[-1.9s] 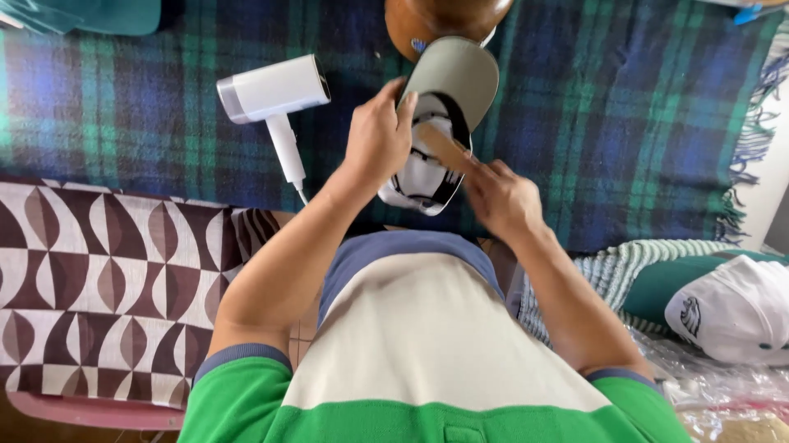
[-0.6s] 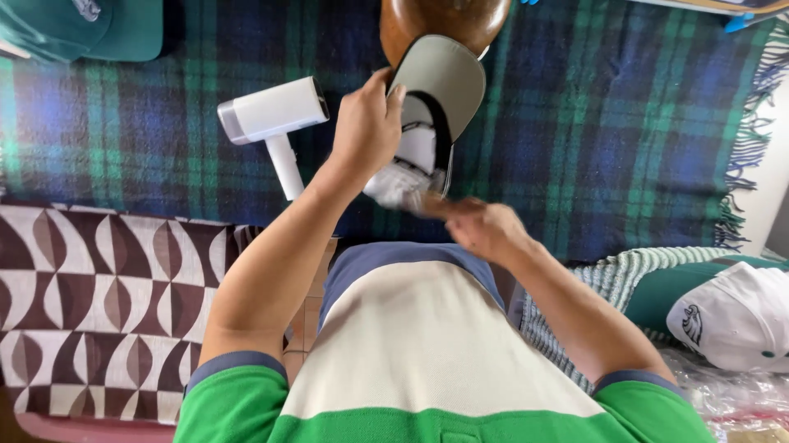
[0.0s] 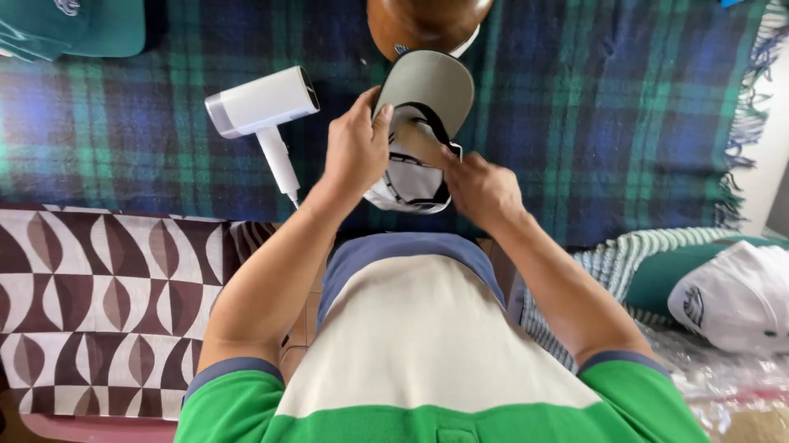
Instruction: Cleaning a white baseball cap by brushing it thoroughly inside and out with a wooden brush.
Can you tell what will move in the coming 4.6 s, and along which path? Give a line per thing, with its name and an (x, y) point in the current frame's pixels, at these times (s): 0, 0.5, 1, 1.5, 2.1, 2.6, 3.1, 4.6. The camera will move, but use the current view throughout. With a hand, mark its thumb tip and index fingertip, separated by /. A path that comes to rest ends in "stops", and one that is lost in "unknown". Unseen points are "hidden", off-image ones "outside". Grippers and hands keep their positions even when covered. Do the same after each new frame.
left hand: (387, 107)/(383, 88) (387, 113)/(383, 96) (336, 152)/(320, 142) (364, 145)/(362, 146) (372, 184)/(364, 171) (371, 202)/(361, 195) (374, 169)/(367, 160) (384, 183)/(378, 184)
right hand: (451, 182)/(442, 164) (443, 212)/(454, 203) (496, 172)/(509, 174) (455, 190)/(455, 167) (450, 179)/(457, 157) (468, 164)/(468, 145) (457, 163)/(458, 139) (418, 187)/(419, 171)

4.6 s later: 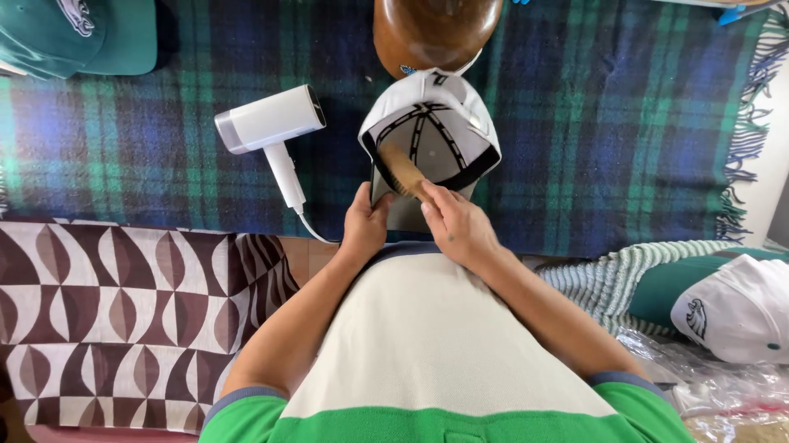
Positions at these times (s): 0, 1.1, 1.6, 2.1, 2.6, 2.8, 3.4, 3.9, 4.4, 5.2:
left hand: (389, 198)/(382, 199) (378, 198)/(373, 200) (381, 198)/(374, 201) (368, 189)/(364, 193) (357, 175)/(350, 184) (357, 177)/(351, 187) (374, 180)/(366, 187) (364, 168)/(362, 171) (376, 148)/(373, 148) (378, 175)/(373, 151)
right hand: (422, 203)/(423, 187) (465, 187)/(472, 183) (433, 195)/(435, 179) (468, 200)/(473, 177) (450, 198)/(453, 187) (464, 186)/(466, 178) (452, 199)/(456, 182) (515, 205)/(523, 186) (475, 220)/(478, 208) (522, 224)/(535, 209)

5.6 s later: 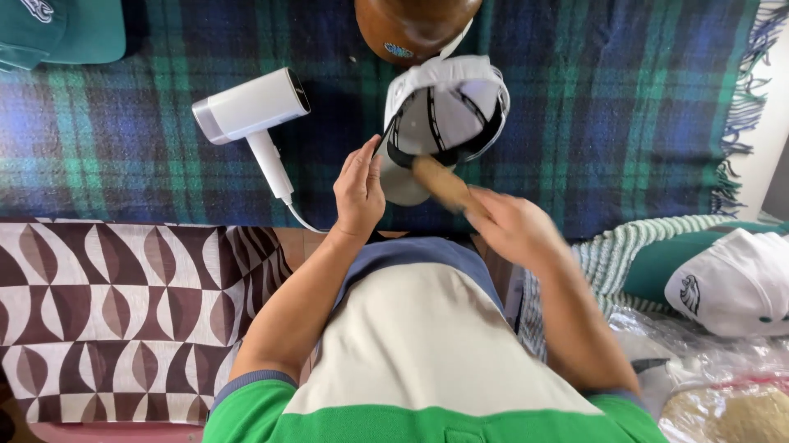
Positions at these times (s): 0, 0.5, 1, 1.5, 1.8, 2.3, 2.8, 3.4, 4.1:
left hand: (376, 159)/(376, 139) (367, 154)/(363, 136) (366, 161)/(358, 137) (361, 160)/(354, 139) (366, 162)/(361, 140) (354, 160)/(352, 143) (354, 166)/(355, 152) (345, 131)/(351, 126) (364, 142)/(370, 153)
right hand: (475, 212)/(467, 188) (481, 187)/(492, 165) (474, 213)/(487, 195) (421, 214)/(426, 206) (478, 212)/(488, 185) (466, 171)/(466, 162) (437, 182)/(437, 179) (474, 178)/(485, 181) (447, 95)/(466, 87)

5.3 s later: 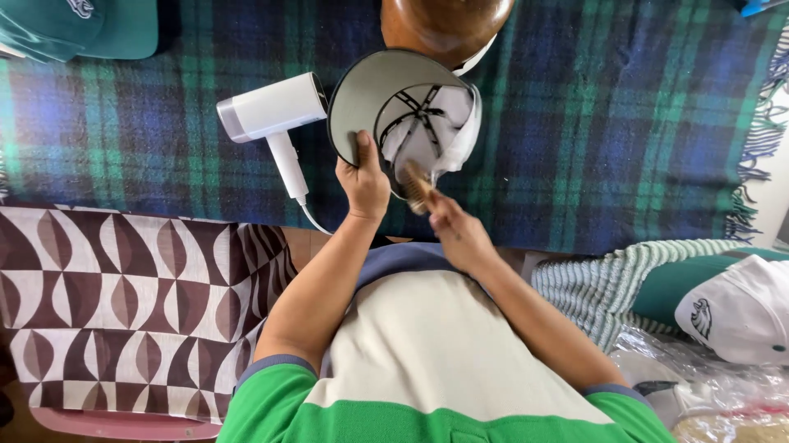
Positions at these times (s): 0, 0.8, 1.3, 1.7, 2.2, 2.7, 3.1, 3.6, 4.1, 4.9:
left hand: (367, 136)/(374, 135) (376, 145)/(375, 133) (382, 122)/(384, 125) (413, 95)/(414, 92) (415, 93)/(413, 93) (424, 99)/(425, 85) (415, 97)/(415, 75) (411, 107)/(408, 84) (417, 121)/(418, 100) (355, 136)/(339, 128)
right hand: (434, 215)/(433, 191) (437, 195)/(440, 173) (456, 192)/(464, 173) (459, 155)/(454, 131) (456, 209)/(426, 187) (436, 215)/(435, 214) (423, 230)/(415, 206) (472, 197)/(470, 171) (450, 226)/(445, 214) (458, 206)/(457, 182)

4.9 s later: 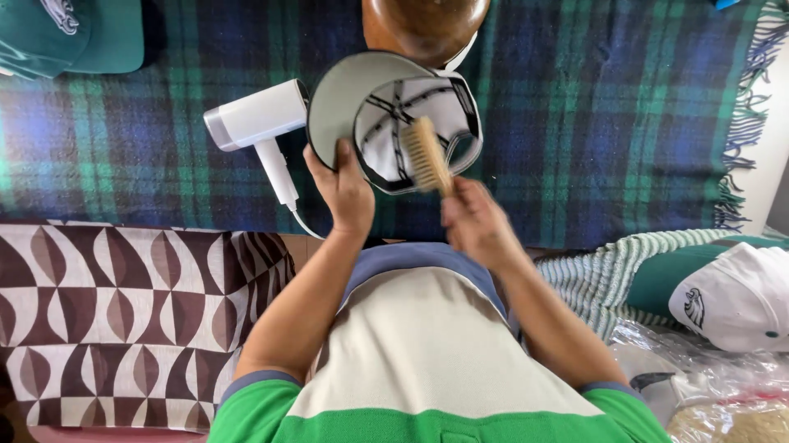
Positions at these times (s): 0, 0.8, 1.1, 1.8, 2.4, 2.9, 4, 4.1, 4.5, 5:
left hand: (344, 140)/(329, 133) (380, 217)/(361, 184) (387, 188)/(380, 179) (406, 190)/(402, 190) (390, 189)/(388, 190) (395, 199)/(392, 212) (389, 204)/(382, 212) (390, 203)/(384, 209) (385, 202)/(376, 194) (363, 162)/(356, 168)
right hand: (449, 206)/(447, 182) (466, 160)/(457, 137) (447, 156)/(440, 130) (421, 178)/(422, 164) (443, 178)/(447, 165) (414, 192)/(421, 184) (465, 176)/(468, 151) (472, 169)/(478, 141) (461, 178)/(463, 155) (476, 179)/(476, 171)

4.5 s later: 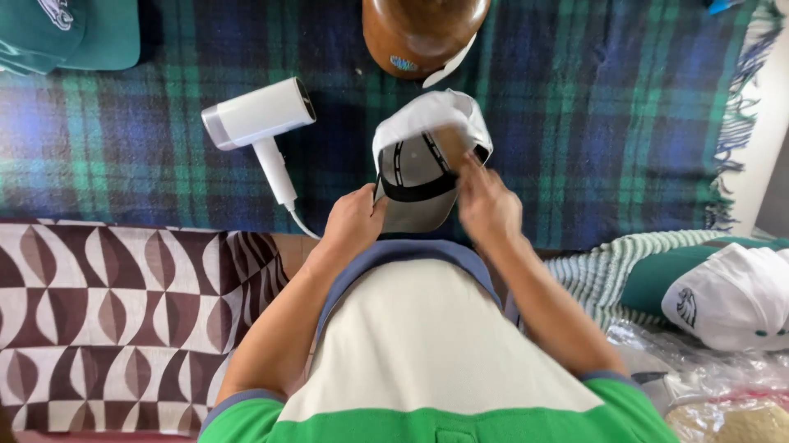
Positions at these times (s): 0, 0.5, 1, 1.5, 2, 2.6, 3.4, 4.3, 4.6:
left hand: (385, 203)/(375, 195) (364, 162)/(357, 169) (363, 179)/(337, 131) (366, 168)/(368, 168) (372, 172)/(372, 181) (362, 127)/(358, 120) (356, 135)/(352, 118) (398, 220)/(412, 194) (367, 226)/(352, 185)
right hand: (460, 180)/(462, 157) (476, 181)/(475, 173) (449, 116)/(462, 108) (453, 193)/(451, 166) (420, 217)/(413, 193) (460, 214)/(460, 196) (499, 201)/(495, 185) (511, 167)/(491, 181) (470, 201)/(478, 203)

